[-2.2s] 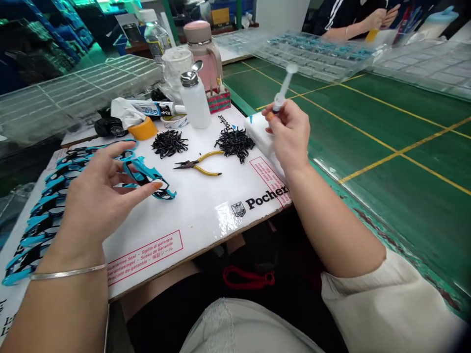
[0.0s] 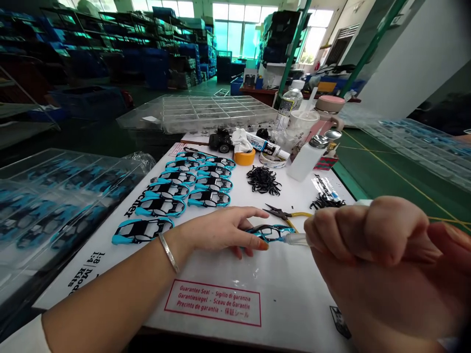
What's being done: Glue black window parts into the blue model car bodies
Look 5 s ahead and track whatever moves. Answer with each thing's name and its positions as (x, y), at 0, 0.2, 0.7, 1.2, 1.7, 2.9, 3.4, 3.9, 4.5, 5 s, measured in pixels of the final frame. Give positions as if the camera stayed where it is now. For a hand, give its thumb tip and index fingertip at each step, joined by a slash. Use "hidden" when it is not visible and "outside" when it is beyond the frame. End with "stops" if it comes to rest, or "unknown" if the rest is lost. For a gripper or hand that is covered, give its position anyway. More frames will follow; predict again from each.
blue model car body: (269, 233) (269, 233) (269, 234) (270, 233) (270, 234) (269, 234) (269, 234) (270, 235) (290, 246) (294, 247)
glue syringe: (353, 235) (354, 237) (352, 239) (353, 240) (352, 240) (355, 243) (357, 243) (397, 209) (416, 228) (425, 232)
left hand: (271, 248)/(273, 218) (271, 249)/(274, 217) (272, 248)/(273, 217) (273, 249)/(274, 217) (273, 248)/(274, 218) (272, 247)/(274, 218) (272, 248)/(274, 218) (266, 258)/(270, 215) (265, 239)/(279, 239) (271, 239)/(283, 242)
right hand: (456, 228)/(394, 269) (450, 235)/(389, 265) (454, 249)/(387, 274) (456, 253)/(390, 278) (441, 253)/(386, 280) (450, 250)/(391, 274) (456, 246)/(384, 278) outside outside/(451, 208) outside/(468, 211)

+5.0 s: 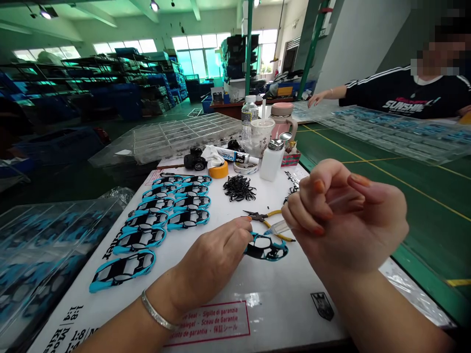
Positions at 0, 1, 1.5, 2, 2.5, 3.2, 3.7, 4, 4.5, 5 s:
blue model car body: (263, 247) (263, 248) (262, 246) (261, 245) (260, 245) (222, 201) (218, 195) (218, 194) (219, 199) (221, 202)
glue syringe: (320, 213) (317, 214) (318, 213) (318, 212) (317, 212) (426, 180) (382, 188) stops
left hand: (244, 245)/(252, 245) (243, 247)/(252, 248) (243, 245)/(250, 245) (241, 244)/(248, 244) (240, 243)/(249, 244) (226, 218)/(215, 196) (217, 209)/(214, 194) (218, 207)/(214, 195) (220, 211)/(216, 200) (223, 213)/(218, 203)
right hand: (360, 177)/(335, 192) (354, 181)/(335, 201) (353, 181)/(340, 201) (352, 182)/(340, 204) (349, 181)/(335, 205) outside/(464, 161) unknown

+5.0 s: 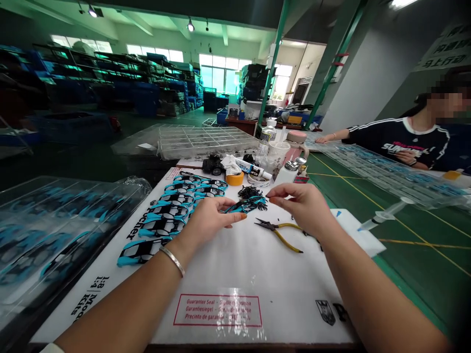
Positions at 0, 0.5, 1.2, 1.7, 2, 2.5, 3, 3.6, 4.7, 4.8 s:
blue model car body: (247, 205) (243, 200) (243, 198) (242, 199) (241, 199) (242, 200) (245, 215) (245, 216) (251, 212) (251, 211)
small black plastic part: (266, 198) (261, 205) (257, 226) (254, 239) (254, 241) (257, 239) (254, 219) (253, 221) hidden hidden
left hand: (250, 214)/(240, 206) (246, 212)/(237, 203) (245, 210)/(233, 198) (246, 210)/(233, 198) (246, 210)/(233, 197) (246, 211)/(233, 200) (254, 225)/(243, 214) (254, 227)/(243, 216) (254, 221)/(246, 214) (255, 221)/(247, 214)
right hand: (272, 199)/(269, 199) (269, 209)/(259, 206) (248, 243)/(257, 240) (259, 232)/(255, 235) (261, 237)/(254, 241) (262, 233)/(259, 239) (262, 213)/(259, 219) (260, 217)/(256, 222) (260, 215)/(256, 214) (261, 215)/(257, 216)

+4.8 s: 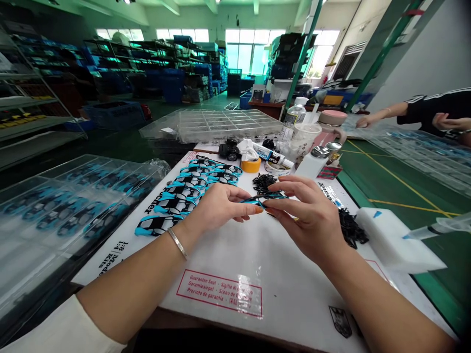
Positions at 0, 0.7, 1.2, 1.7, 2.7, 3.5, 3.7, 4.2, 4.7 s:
blue model car body: (262, 199) (268, 199) (273, 205) (264, 201) (261, 199) (243, 169) (243, 170) (248, 179) (256, 200)
left hand: (265, 210)/(257, 202) (264, 205)/(259, 204) (267, 208)/(264, 214) (267, 211)/(263, 198) (266, 211)/(259, 196) (244, 185)/(232, 165) (244, 186)/(231, 166) (245, 193)/(238, 169) (249, 208)/(251, 186)
right hand: (272, 204)/(267, 205) (278, 201)/(269, 201) (287, 203)/(273, 209) (272, 200)/(271, 179) (266, 203)/(264, 190) (309, 178)/(309, 167) (293, 194)/(288, 190) (289, 197)/(284, 197) (288, 193)/(281, 191)

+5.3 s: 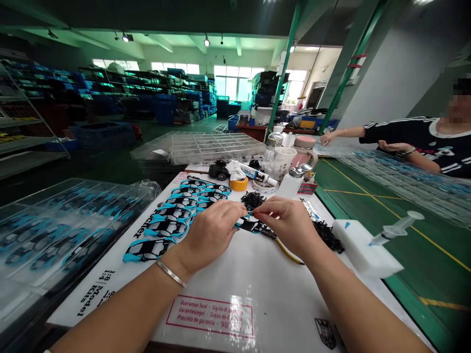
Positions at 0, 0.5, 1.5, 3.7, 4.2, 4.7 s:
blue model car body: (254, 226) (259, 229) (258, 227) hidden outside outside
blue model car body: (149, 249) (149, 249) (149, 249) (149, 249) (154, 251) (213, 227)
small black plastic part: (251, 213) (256, 222) hidden hidden hidden hidden
left hand: (232, 223)/(247, 216) (244, 227)/(255, 226) (243, 231)/(257, 232) unknown
right hand: (260, 214)/(252, 215) (259, 225)/(259, 225) (260, 223)/(258, 214) unknown

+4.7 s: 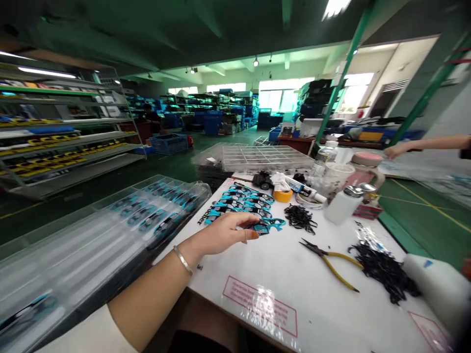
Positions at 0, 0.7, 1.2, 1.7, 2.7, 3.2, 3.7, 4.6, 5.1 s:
blue model car body: (266, 226) (297, 248) (300, 252) (302, 254) (300, 253) (299, 254) (300, 254) (297, 253) (313, 261)
glue syringe: hidden (352, 215) (392, 273) (385, 275) (379, 275) (380, 275) (380, 275) (412, 264) (409, 265)
left hand: (261, 234)/(264, 223) (296, 256)/(295, 255) (301, 262)/(297, 258) (302, 264)/(296, 257) (303, 266)/(296, 257) (303, 265)/(296, 258) (302, 266)/(296, 258) (296, 267)/(292, 246) (294, 248)/(311, 251)

